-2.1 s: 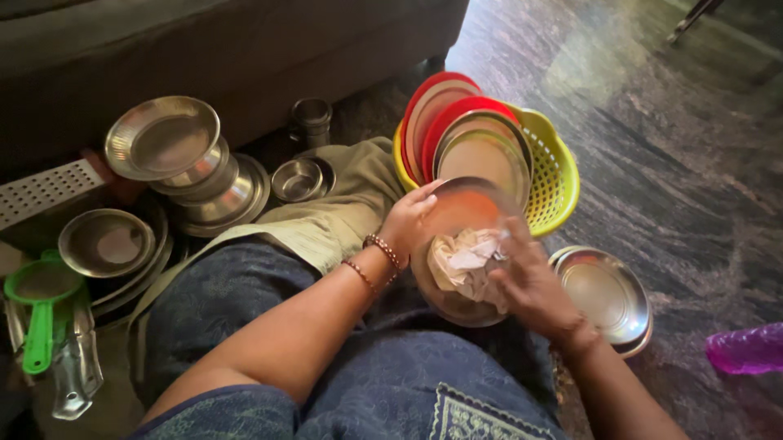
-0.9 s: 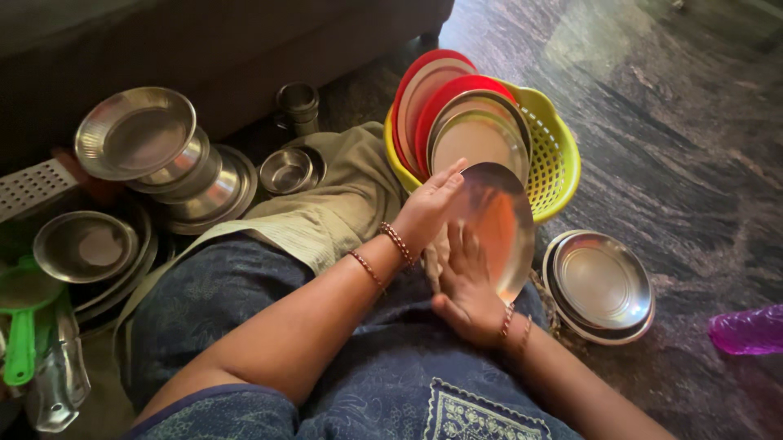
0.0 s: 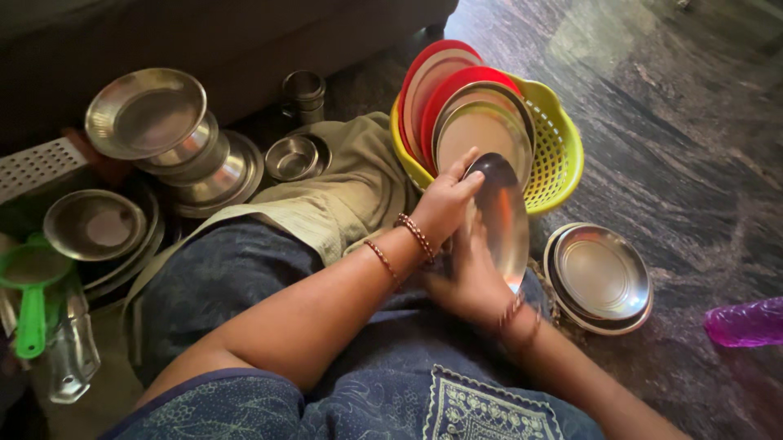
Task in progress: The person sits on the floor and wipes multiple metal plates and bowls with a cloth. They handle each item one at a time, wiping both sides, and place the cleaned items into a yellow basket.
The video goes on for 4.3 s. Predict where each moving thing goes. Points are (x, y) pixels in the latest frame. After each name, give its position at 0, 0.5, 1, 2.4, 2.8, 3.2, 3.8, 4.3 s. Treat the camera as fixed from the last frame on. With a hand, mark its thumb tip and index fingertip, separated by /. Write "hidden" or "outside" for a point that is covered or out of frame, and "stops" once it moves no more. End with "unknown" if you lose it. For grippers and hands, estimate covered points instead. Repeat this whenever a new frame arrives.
shallow steel plate: (492, 226) (486, 230) (509, 235) (496, 243) (472, 240) (483, 233) (475, 233) (522, 246)
beige wiping cloth: (465, 232) (467, 280) (616, 238) (534, 186) (490, 243) (467, 182) (504, 238) (497, 183)
left hand: (478, 176)/(478, 152) (458, 170)/(463, 159) (452, 168)/(460, 194) (509, 219)/(504, 203) (437, 175)/(450, 185) (448, 173)/(474, 176) (455, 188)/(459, 188) (521, 248)/(522, 221)
right hand: (421, 275)/(459, 198) (468, 319)/(456, 276) (580, 252)/(581, 240) (546, 178)/(526, 187) (491, 277)/(509, 240) (459, 218)/(468, 181) (502, 264)/(506, 242) (496, 207)/(500, 194)

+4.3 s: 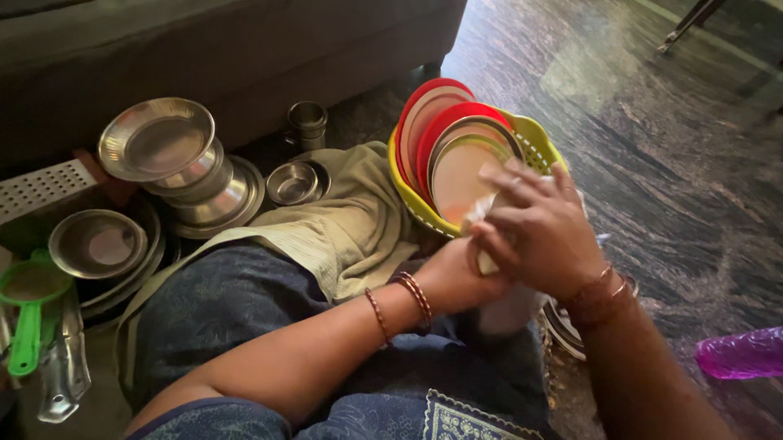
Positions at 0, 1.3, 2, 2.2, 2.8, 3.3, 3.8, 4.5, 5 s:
shallow steel plate: (511, 275) (529, 283) (500, 276) (529, 275) (511, 269) (436, 284) (467, 279) (475, 268) (484, 271)
beige wiping cloth: (487, 214) (515, 252) (548, 344) (601, 308) (549, 318) (488, 343) (455, 291) (501, 202) (488, 320)
left hand: (511, 276)/(511, 250) (536, 283)/(519, 246) (472, 264)/(443, 240) (514, 282)/(477, 253) (489, 263)/(451, 245) (404, 220)/(414, 197) (421, 232)/(431, 213) (460, 214)/(461, 192) (458, 220)/(458, 202)
right hand: (486, 236)/(490, 225) (522, 223)/(526, 234) (590, 258)/(561, 253) (592, 214)/(585, 223) (584, 238)/(556, 251) (486, 334)/(487, 347) (471, 333)/(461, 294) (483, 240)/(486, 203) (481, 347)/(490, 336)

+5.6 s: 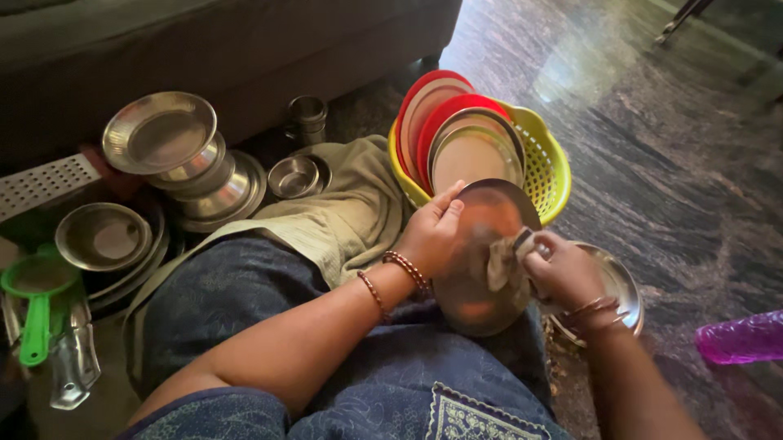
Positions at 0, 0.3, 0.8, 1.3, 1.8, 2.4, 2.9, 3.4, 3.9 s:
shallow steel plate: (485, 257) (484, 253) (489, 258) (489, 261) (486, 265) (472, 271) (472, 271) (480, 275) (572, 285)
beige wiping cloth: (509, 259) (458, 277) (480, 210) (493, 291) (473, 275) (631, 345) hidden hidden hidden
small nested steel plates: (604, 288) (604, 288) (604, 288) (604, 288) (604, 288) (594, 285) (586, 265) (487, 272) (573, 280)
left hand: (459, 200)/(464, 182) (456, 198)/(461, 184) (465, 197)/(470, 185) (458, 214)/(460, 197) (440, 210)/(445, 200) (412, 225)/(432, 233) (412, 222)/(434, 232) (422, 210)/(455, 226) (451, 206)/(454, 212)
right hand: (534, 259)/(531, 249) (463, 297)/(468, 254) (477, 235)/(465, 213) (490, 318)/(503, 283) (487, 295)/(476, 265) (584, 324)/(582, 324) (593, 310)/(596, 306) (541, 337)/(533, 318) (598, 363)/(599, 343)

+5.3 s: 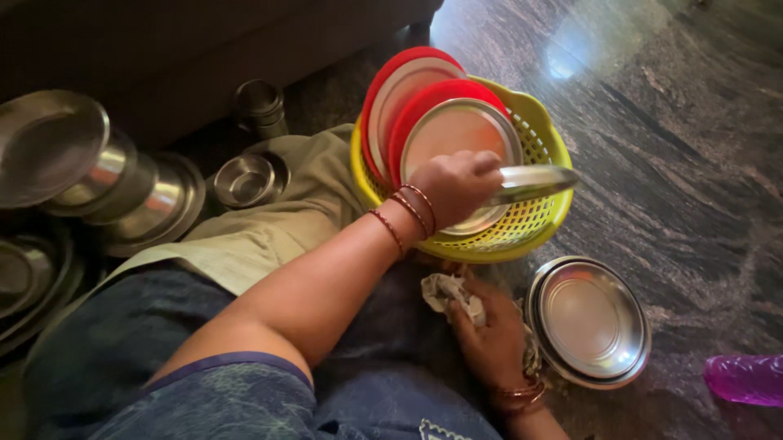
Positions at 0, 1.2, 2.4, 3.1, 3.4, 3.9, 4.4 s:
beige wiping cloth: (450, 296) (513, 273) (455, 209) (385, 340) (413, 285) (404, 287) (460, 198)
large rimmed steel plate: (520, 185) (414, 252) (420, 267) (437, 263) (423, 261) (418, 259) (427, 264)
left hand: (486, 186)/(490, 184) (377, 179)/(392, 156) (401, 206)/(412, 174) (404, 205)/(411, 176) (372, 193)/(393, 173) (366, 189)/(393, 174) (398, 201)/(412, 178)
right hand: (451, 304)/(465, 281) (566, 306)/(546, 284) (431, 239)/(454, 195) (382, 378)/(389, 330) (434, 299)/(430, 254) (387, 357)/(374, 299) (412, 234)/(427, 187)

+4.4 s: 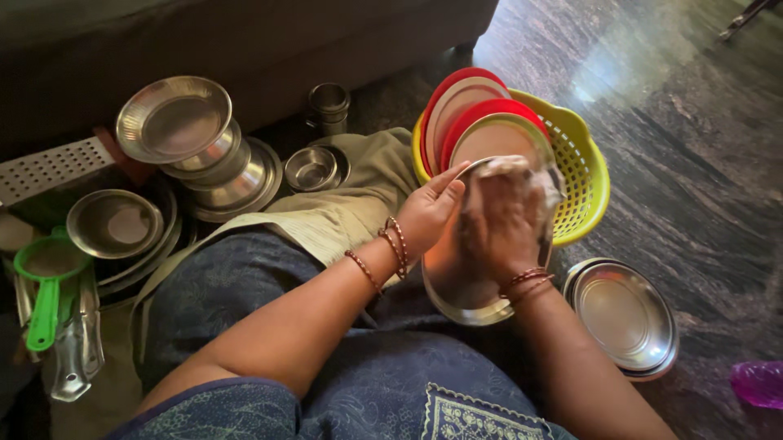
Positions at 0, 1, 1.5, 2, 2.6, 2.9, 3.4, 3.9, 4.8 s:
beige wiping cloth: (516, 186) (451, 275) (529, 210) (493, 299) (516, 194) (525, 262) (477, 294) (692, 285) (528, 245)
large rimmed steel plate: (483, 242) (495, 237) (486, 249) (490, 239) (488, 247) (483, 246) (496, 240) (538, 297) (500, 275)
left hand: (462, 185)/(473, 167) (460, 187)/(472, 165) (476, 198)/(482, 171) (457, 179)/(469, 162) (472, 190)/(475, 167) (459, 188)/(468, 168) (473, 202)/(469, 164) (493, 239)/(458, 221) (481, 217)/(503, 227)
right hand: (471, 216)/(487, 175) (448, 273)/(446, 239) (492, 244)/(527, 202) (459, 332)/(450, 288) (485, 216)/(497, 178) (479, 267)/(513, 231) (439, 309)/(449, 268) (683, 279)/(668, 256) (542, 202)/(530, 181)

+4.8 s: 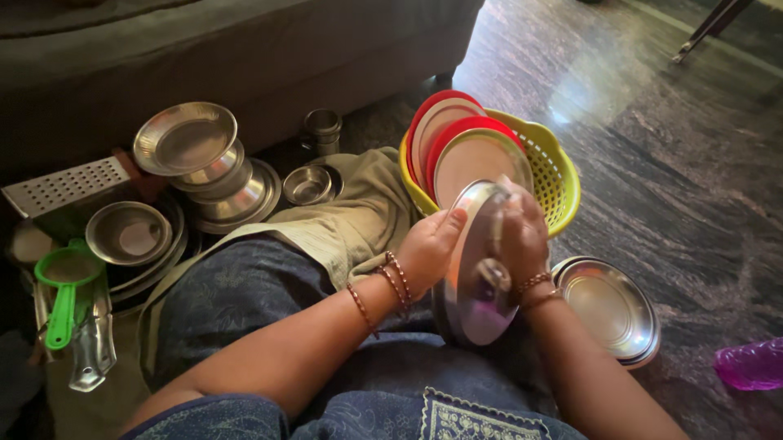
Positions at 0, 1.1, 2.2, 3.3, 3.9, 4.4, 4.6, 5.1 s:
beige wiping cloth: (504, 238) (530, 268) (559, 272) (538, 334) (523, 281) (561, 333) (551, 344) (535, 291)
large rimmed steel plate: (480, 264) (498, 288) (512, 270) (483, 278) (517, 271) (510, 284) (503, 285) (523, 275)
left hand: (459, 213)/(480, 223) (493, 254)/(498, 244) (530, 265)/(517, 242) (453, 272)/(447, 240) (525, 271)/(518, 244) (492, 284)/(487, 253) (474, 278)/(465, 254) (541, 258)/(530, 228)
right hand: (512, 199)/(501, 182) (504, 194)/(504, 199) (549, 201)/(560, 199) (569, 263)/(542, 266) (499, 206)/(514, 210) (582, 252)/(549, 259) (580, 269)/(550, 274) (526, 203)/(542, 208)

